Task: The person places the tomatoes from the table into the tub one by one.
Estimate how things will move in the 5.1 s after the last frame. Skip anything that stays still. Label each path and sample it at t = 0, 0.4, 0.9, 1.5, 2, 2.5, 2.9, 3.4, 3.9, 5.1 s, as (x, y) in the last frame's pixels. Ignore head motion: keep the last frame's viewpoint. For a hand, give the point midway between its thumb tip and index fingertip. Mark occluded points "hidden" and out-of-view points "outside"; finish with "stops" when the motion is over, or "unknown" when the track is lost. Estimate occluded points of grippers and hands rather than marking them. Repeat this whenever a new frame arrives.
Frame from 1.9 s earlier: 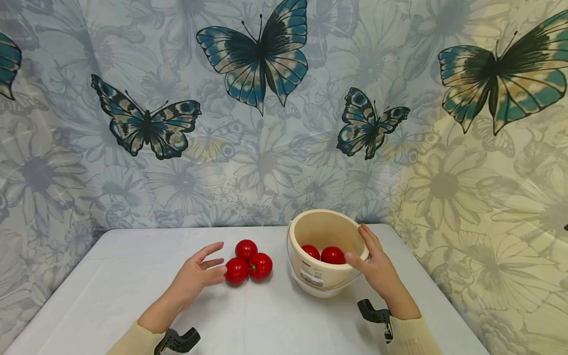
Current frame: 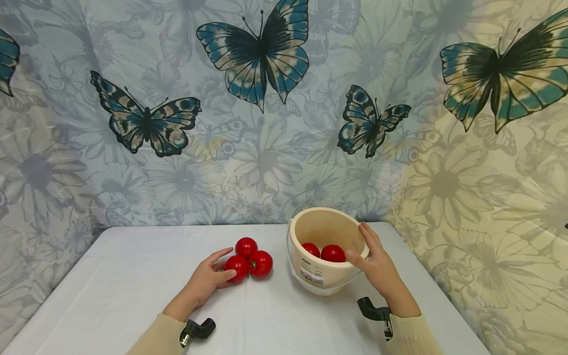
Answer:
red tomato: (236, 269) (236, 269) (233, 270) (227, 265) (219, 256) (221, 242) (246, 227) (276, 214) (301, 214) (336, 250)
left hand: (242, 262) (244, 266) (239, 265) (230, 260) (219, 251) (222, 235) (247, 219) (280, 205) (308, 205) (321, 209)

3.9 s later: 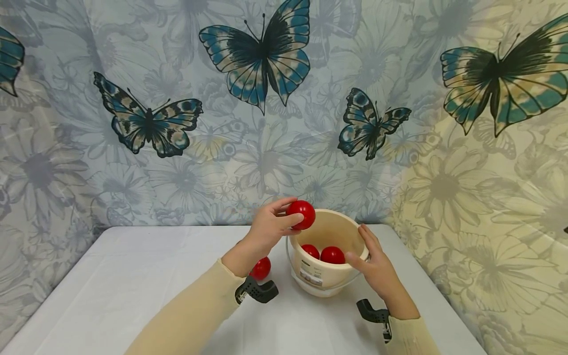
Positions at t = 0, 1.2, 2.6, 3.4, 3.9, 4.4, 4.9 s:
red tomato: (301, 215) (335, 251) hidden hidden hidden hidden hidden
red tomato: (261, 268) (261, 268) (261, 268) (261, 268) (261, 268) (261, 268) (230, 280)
left hand: (308, 207) (321, 211) (255, 217) (222, 259) (216, 277) (220, 278) (234, 279)

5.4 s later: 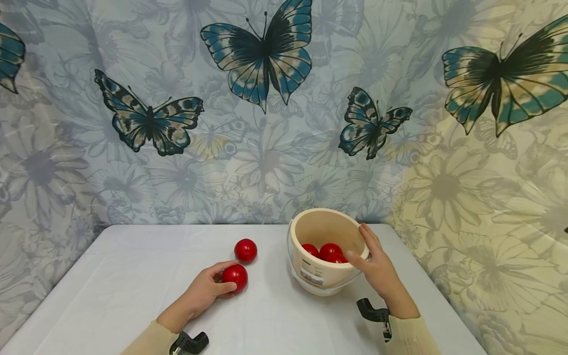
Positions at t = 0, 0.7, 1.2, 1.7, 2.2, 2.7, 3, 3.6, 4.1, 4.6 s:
red tomato: (234, 278) (229, 275) (234, 259) (253, 240) (289, 215) (309, 213) (314, 214) (325, 239) hidden hidden
left hand: (245, 275) (236, 268) (235, 251) (256, 233) (299, 210) (319, 208) (324, 209) (321, 213) (319, 213) (318, 222)

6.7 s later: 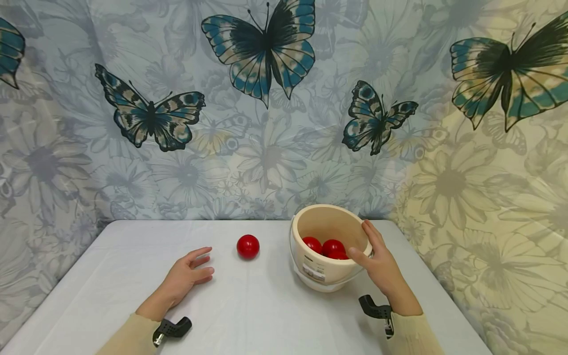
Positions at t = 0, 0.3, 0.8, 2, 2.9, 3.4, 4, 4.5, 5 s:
red tomato: (248, 247) (248, 247) (248, 247) (245, 245) (236, 215) (274, 211) (317, 213) (323, 218) (324, 219)
left hand: (219, 261) (236, 255) (249, 248) (249, 242) (236, 210) (281, 209) (327, 210) (333, 213) (334, 215)

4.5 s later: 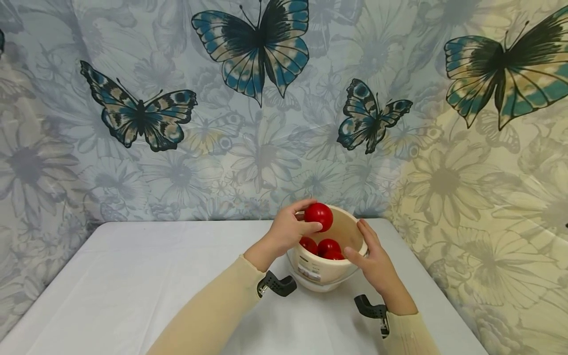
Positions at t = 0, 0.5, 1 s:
red tomato: (319, 218) (319, 219) (319, 235)

